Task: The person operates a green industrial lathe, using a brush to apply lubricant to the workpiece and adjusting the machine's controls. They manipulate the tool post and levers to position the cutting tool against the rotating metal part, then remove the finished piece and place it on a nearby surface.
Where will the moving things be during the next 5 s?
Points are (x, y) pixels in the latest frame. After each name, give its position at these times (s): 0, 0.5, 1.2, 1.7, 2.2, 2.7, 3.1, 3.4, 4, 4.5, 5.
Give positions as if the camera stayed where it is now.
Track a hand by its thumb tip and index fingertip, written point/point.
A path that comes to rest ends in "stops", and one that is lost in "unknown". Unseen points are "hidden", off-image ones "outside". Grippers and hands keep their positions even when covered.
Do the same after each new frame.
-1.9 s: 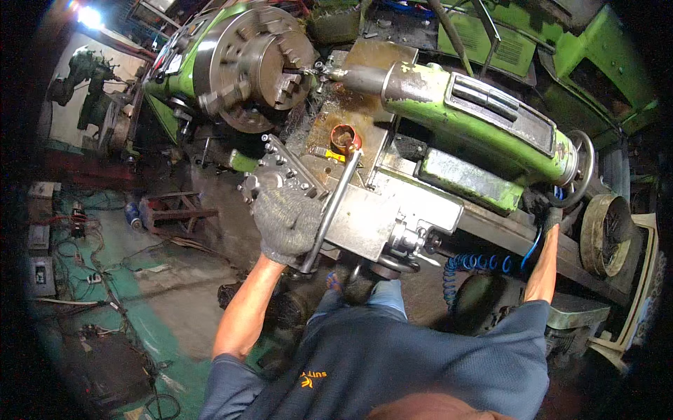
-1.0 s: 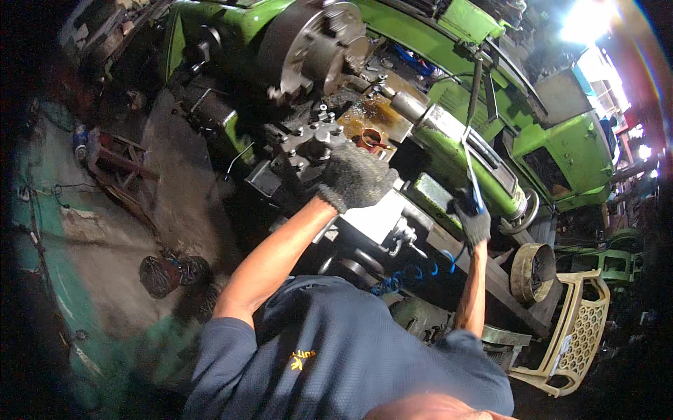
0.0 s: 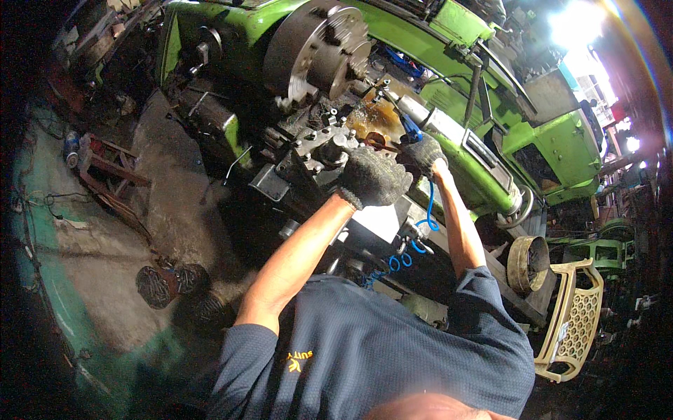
blue air blow gun with coiled hose: (411, 128) (403, 124) (402, 122) (399, 120) (399, 120) (397, 117) (387, 109) (385, 105) (401, 118) (383, 106) (443, 185)
left hand: (405, 177)/(391, 179) (402, 177)/(389, 179) (403, 176)/(389, 179) (403, 176)/(389, 179) (403, 178)/(391, 181) (403, 177)/(392, 179) (401, 176)/(389, 180) (401, 176)/(388, 180) (403, 179)/(391, 181) (400, 175)/(386, 177) (390, 177)/(383, 178)
right hand: (403, 145)/(408, 150) (394, 139)/(403, 140) (396, 142)/(399, 132) (393, 135)/(399, 142) (393, 137)/(399, 144) (393, 134)/(398, 141) (383, 129)/(389, 132) (378, 125)/(384, 129) (396, 136)/(399, 143) (384, 127)/(385, 128) (432, 201)/(436, 195)

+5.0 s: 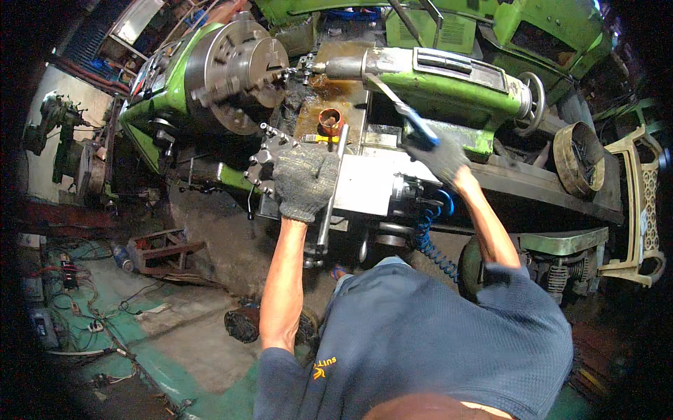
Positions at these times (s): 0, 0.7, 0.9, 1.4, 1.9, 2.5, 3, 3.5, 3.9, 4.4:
blue air blow gun with coiled hose: (419, 125) (566, 187) (534, 175) (454, 133) (319, 81) (314, 85) (314, 81) (313, 81) (493, 165) (537, 180)
left hand: (333, 158)/(329, 162) (325, 157)/(321, 159) (329, 157)/(325, 161) (326, 166)/(322, 168) (330, 161)/(326, 163) (328, 181)/(321, 170) (335, 165)/(329, 166) (327, 162)/(322, 162) stops
right hand: (412, 149)/(419, 138) (550, 180)/(548, 179) (520, 177)/(525, 183) (434, 146)/(439, 135) (332, 97)/(334, 96) (329, 99)/(332, 97) (329, 97)/(332, 96) (326, 94)/(329, 94) (475, 174)/(484, 154) (525, 179)/(529, 172)

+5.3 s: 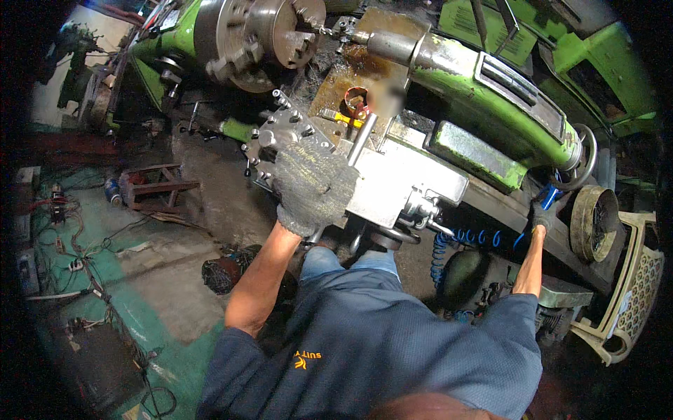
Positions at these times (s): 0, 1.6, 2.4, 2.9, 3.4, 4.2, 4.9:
small red-handled brush: (360, 107) (371, 97) (338, 29) (348, 29) (349, 23) (355, 28) (341, 34)
bent metal control lever with black knob: hidden (256, 151) (239, 136) stops
left hand: (350, 180)/(348, 170) (262, 171)/(263, 174) (238, 206)/(237, 212) (244, 199)/(244, 202) (244, 203)/(243, 204) (250, 207)/(248, 205) (248, 213)/(244, 208)
right hand: (541, 197)/(555, 196) (383, 95)/(396, 94) (361, 21)/(369, 36) (359, 18)/(373, 33) (356, 19)/(368, 27) (355, 25)/(368, 41) (354, 44)/(368, 63)

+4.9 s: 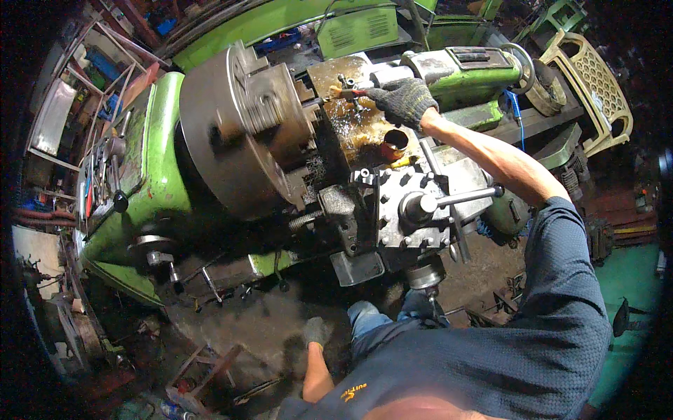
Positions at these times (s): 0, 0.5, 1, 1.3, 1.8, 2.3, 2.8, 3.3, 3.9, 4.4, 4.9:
small red-handled brush: (352, 92) (404, 126) (407, 136) (413, 135) stops
left hand: (331, 326)/(323, 325) (324, 332)/(321, 332) (332, 294)/(330, 291) (329, 280)/(321, 274) (413, 218)/(402, 190) (410, 234)/(401, 214) (420, 249)/(410, 232) (432, 213)/(416, 192) (322, 272)/(293, 251) (160, 146)/(157, 142) (162, 139)/(162, 133)
right hand: (368, 96)/(384, 107) (415, 121)/(431, 131) (425, 134)/(424, 135) (412, 131)/(427, 136) (509, 107)/(505, 104) (497, 118)/(498, 118) (501, 123)/(500, 123) (490, 109)/(490, 105) (449, 165)/(449, 154) stops

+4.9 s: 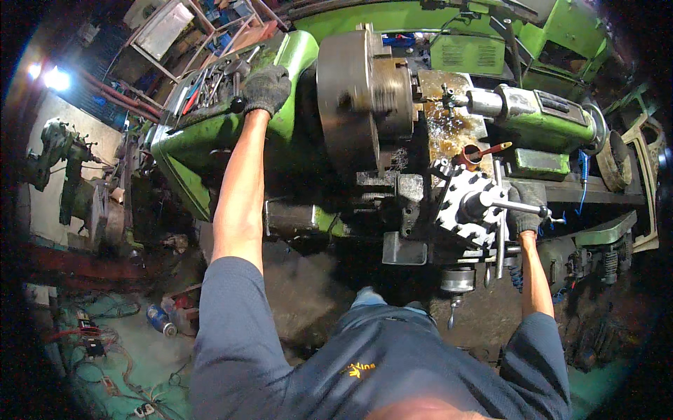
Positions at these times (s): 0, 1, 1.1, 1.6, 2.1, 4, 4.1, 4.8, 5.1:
left hand: (282, 80)/(282, 75) (281, 78)/(279, 75) (280, 79)/(278, 76) (274, 78)/(273, 75) (277, 77)/(275, 72) (272, 78)/(270, 75) (268, 79)/(266, 76) (279, 77)/(279, 75) (276, 80)/(275, 78)

